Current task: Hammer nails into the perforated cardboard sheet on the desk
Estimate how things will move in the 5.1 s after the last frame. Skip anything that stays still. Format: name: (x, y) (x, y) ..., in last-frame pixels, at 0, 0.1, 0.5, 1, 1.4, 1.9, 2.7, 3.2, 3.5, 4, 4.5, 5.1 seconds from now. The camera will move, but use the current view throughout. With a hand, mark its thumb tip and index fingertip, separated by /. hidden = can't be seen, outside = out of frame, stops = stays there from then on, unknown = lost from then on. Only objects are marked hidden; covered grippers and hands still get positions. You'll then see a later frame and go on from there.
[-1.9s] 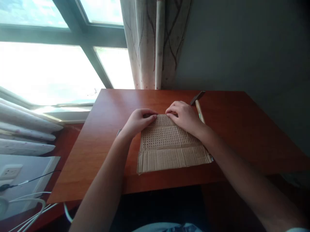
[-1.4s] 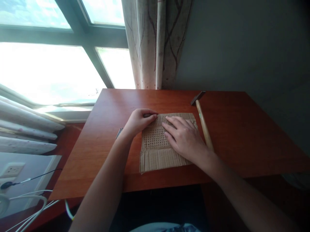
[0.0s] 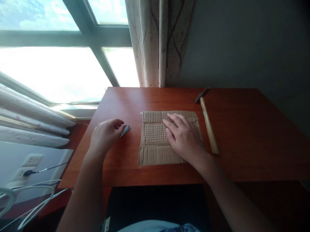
perforated cardboard sheet: (170, 135) (170, 135) (170, 135) (170, 136) (171, 132) (171, 128) stops
bunch of steel nails: (125, 131) (125, 130) (127, 129) (128, 128) (131, 122) stops
left hand: (124, 126)/(123, 126) (123, 128)/(122, 129) (127, 128)/(123, 130) (129, 130)/(127, 129) (132, 123)/(130, 123) (136, 129)/(131, 120) (138, 125)/(133, 116) (135, 123)/(132, 116) (136, 122)/(135, 118) (134, 122)/(135, 119) (134, 122)/(134, 118) (130, 124)/(128, 123)
right hand: (169, 130)/(162, 120) (168, 129)/(162, 120) (169, 129)/(163, 120) (168, 130)/(163, 120) (169, 126)/(163, 118) (169, 122)/(164, 114) stops

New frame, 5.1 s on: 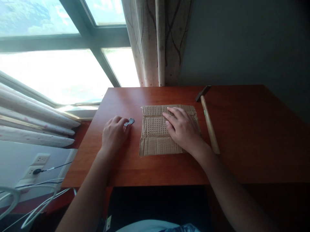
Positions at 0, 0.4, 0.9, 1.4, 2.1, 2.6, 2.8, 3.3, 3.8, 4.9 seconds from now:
single steel nail: hidden hidden (133, 124) (133, 128) (170, 100) stops
left hand: (130, 124)/(128, 123) (130, 125)/(130, 126) (130, 125)/(129, 128) (131, 128)/(130, 131) (168, 101)/(169, 100) (167, 102)/(169, 102) (166, 102)/(169, 102) (168, 103)/(169, 103) stops
right hand: (168, 122)/(163, 114) (168, 122)/(163, 113) (168, 121)/(163, 114) (170, 122)/(164, 117) (170, 122)/(164, 117) (170, 122)/(163, 117) (170, 122)/(164, 117) (170, 121)/(163, 116) (170, 122)/(164, 117) (209, 118)/(209, 123)

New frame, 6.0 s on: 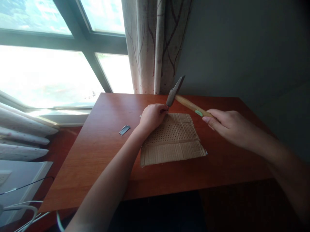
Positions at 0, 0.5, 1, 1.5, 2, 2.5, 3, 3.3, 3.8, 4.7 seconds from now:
hammer with wooden handle: (193, 107) (193, 107) (192, 109) (191, 110) (189, 111) (190, 112) (189, 111) (188, 113) (212, 103) (238, 112)
left hand: (166, 112)/(168, 113) (165, 113)/(168, 114) (165, 113)/(168, 114) (165, 113)/(168, 113) (167, 115)/(167, 114) (165, 119)/(165, 114) stops
right hand: (203, 118)/(214, 126) (202, 119)/(214, 126) (202, 120)/(212, 128) (201, 121)/(212, 130) (200, 122)/(210, 130) (201, 123)/(211, 131) (200, 123)/(207, 131) (198, 124)/(206, 132) (212, 119)/(211, 122) (225, 105)/(225, 121)

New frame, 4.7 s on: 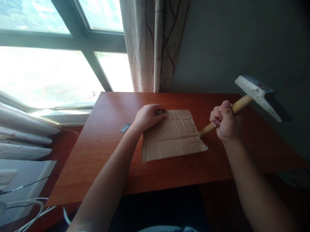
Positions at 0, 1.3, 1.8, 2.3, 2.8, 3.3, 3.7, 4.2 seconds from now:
hammer with wooden handle: (236, 108) (242, 112) (240, 112) (242, 112) (244, 113) stops
single steel nail: hidden hidden (122, 124) (157, 102) (165, 107) stops
left hand: (165, 116)/(164, 112) (125, 126)/(123, 128) (124, 125)/(121, 126) (158, 106)/(157, 104) (163, 108)/(163, 107) stops
right hand: (223, 101)/(223, 117) (231, 103)/(232, 120) (229, 104)/(229, 121) (230, 104)/(231, 121) stops

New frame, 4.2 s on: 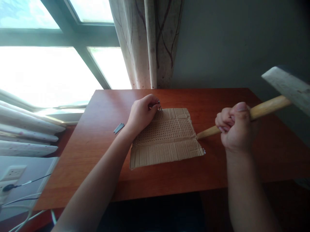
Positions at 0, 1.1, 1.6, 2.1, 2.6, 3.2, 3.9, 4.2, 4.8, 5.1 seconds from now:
hammer with wooden handle: (255, 112) (216, 101) (186, 93) (183, 93) (182, 96) (182, 97) (183, 95) stops
single steel nail: (160, 105) (156, 105) (153, 106) (153, 106) (153, 106) (153, 107) (153, 107) (149, 109) stops
left hand: (158, 107)/(158, 106) (158, 108)/(160, 107) (158, 108)/(161, 108) (159, 108)/(161, 108) (158, 108)/(161, 108) (158, 109)/(161, 109) (158, 109)/(161, 108) (156, 109)/(159, 108) (155, 117)/(156, 112) (154, 116)/(154, 110)
right hand: (238, 102)/(238, 124) (203, 98)/(209, 107) (183, 98)/(195, 104) (180, 99)/(189, 104) (179, 101)/(188, 107) (179, 102)/(188, 108) (180, 101)/(188, 107) (182, 101)/(191, 108) stops

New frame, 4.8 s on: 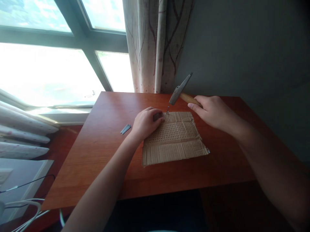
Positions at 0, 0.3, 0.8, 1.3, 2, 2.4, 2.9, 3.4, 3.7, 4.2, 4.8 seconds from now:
hammer with wooden handle: (193, 101) (191, 101) (192, 103) (190, 99) (186, 103) (186, 103) (183, 107) (184, 107) (183, 108) (194, 98) (232, 108)
right hand: (190, 105)/(199, 111) (188, 105)/(197, 110) (189, 107)/(199, 112) (186, 102)/(195, 108) (183, 106)/(190, 112) (182, 107)/(190, 112) (180, 109)/(186, 114) (180, 110)/(186, 115) (180, 110)/(186, 116) (188, 103)/(194, 108) (224, 99)/(222, 114)

